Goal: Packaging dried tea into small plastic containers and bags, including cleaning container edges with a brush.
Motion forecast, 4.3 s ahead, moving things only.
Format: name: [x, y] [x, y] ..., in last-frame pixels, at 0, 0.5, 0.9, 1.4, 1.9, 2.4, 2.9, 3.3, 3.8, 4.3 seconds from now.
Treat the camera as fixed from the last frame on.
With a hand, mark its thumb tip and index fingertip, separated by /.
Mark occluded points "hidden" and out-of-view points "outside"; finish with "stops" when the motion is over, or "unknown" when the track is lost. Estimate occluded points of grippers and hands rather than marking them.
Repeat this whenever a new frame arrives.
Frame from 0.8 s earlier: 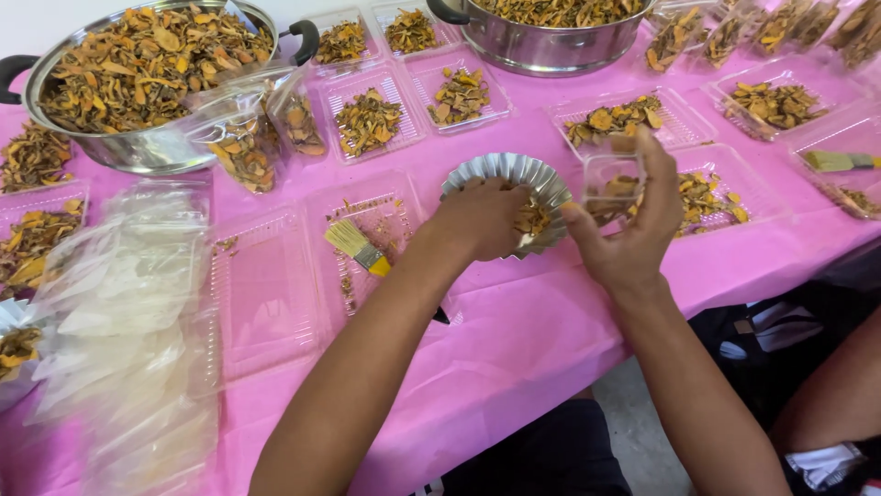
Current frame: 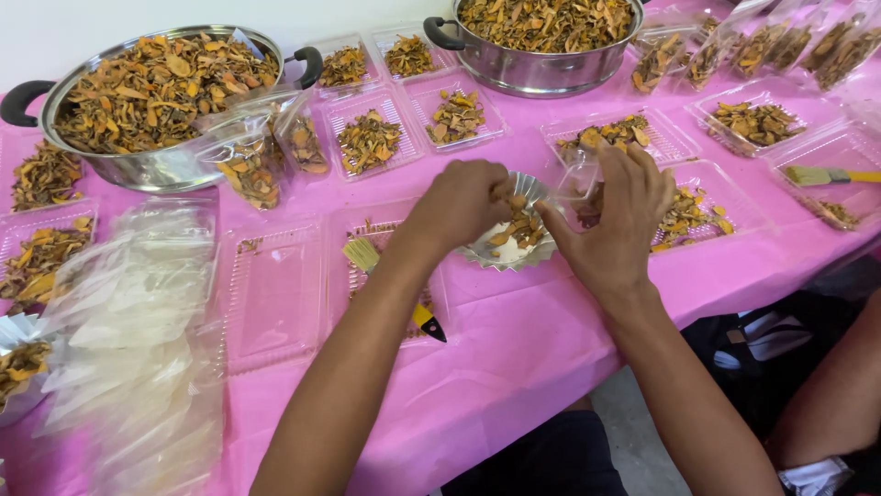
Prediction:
small clear plastic bag of tea: [585, 197] [562, 203] [554, 207] [558, 208] [559, 208] [558, 206] [557, 207] [555, 213] [554, 219] [574, 205]
handful of dried tea pieces: [504, 192] [522, 135] [529, 140] [540, 144] [545, 155] [549, 172] [547, 180] [543, 190] hidden hidden
left hand: [509, 213]/[501, 205] [526, 155]/[535, 134] [535, 154]/[543, 132] [546, 147]/[548, 135] [540, 158]/[543, 144] [538, 182]/[544, 154] [534, 182]/[540, 155] [529, 187]/[537, 198] [543, 191]/[543, 204] [499, 206]/[495, 214]
right hand: [539, 204]/[599, 147] [518, 214]/[574, 156] [510, 224]/[571, 158] [515, 218]/[574, 155] [517, 214]/[578, 156] [522, 213]/[578, 155] [515, 221]/[573, 161] [514, 227]/[562, 167] [514, 230]/[557, 169] [533, 211]/[587, 156]

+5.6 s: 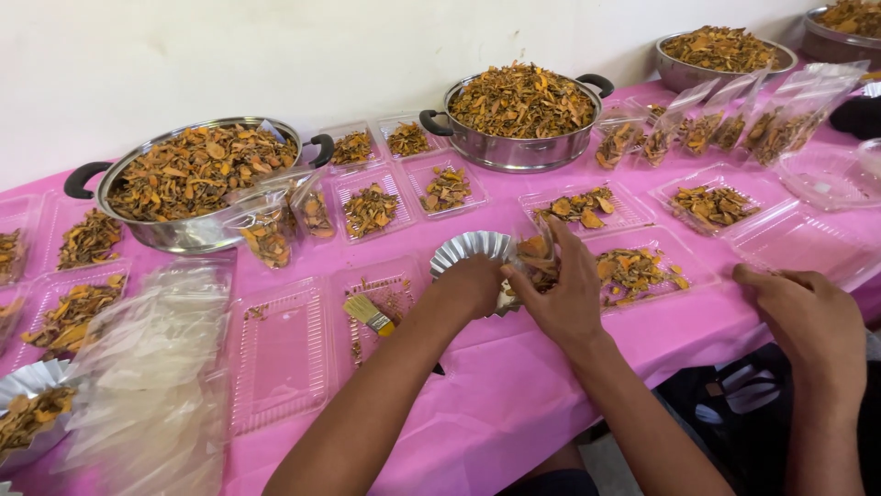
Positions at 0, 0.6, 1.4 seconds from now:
small clear plastic bag of tea: [537, 258] [532, 260] [520, 262]
pinch of dried tea pieces: hidden [485, 199] [501, 228]
left hand: [488, 296]/[495, 289] [493, 209]/[500, 185] [497, 241]/[502, 218]
right hand: [502, 272]/[552, 220] [497, 270]/[538, 226] [496, 277]/[526, 229]

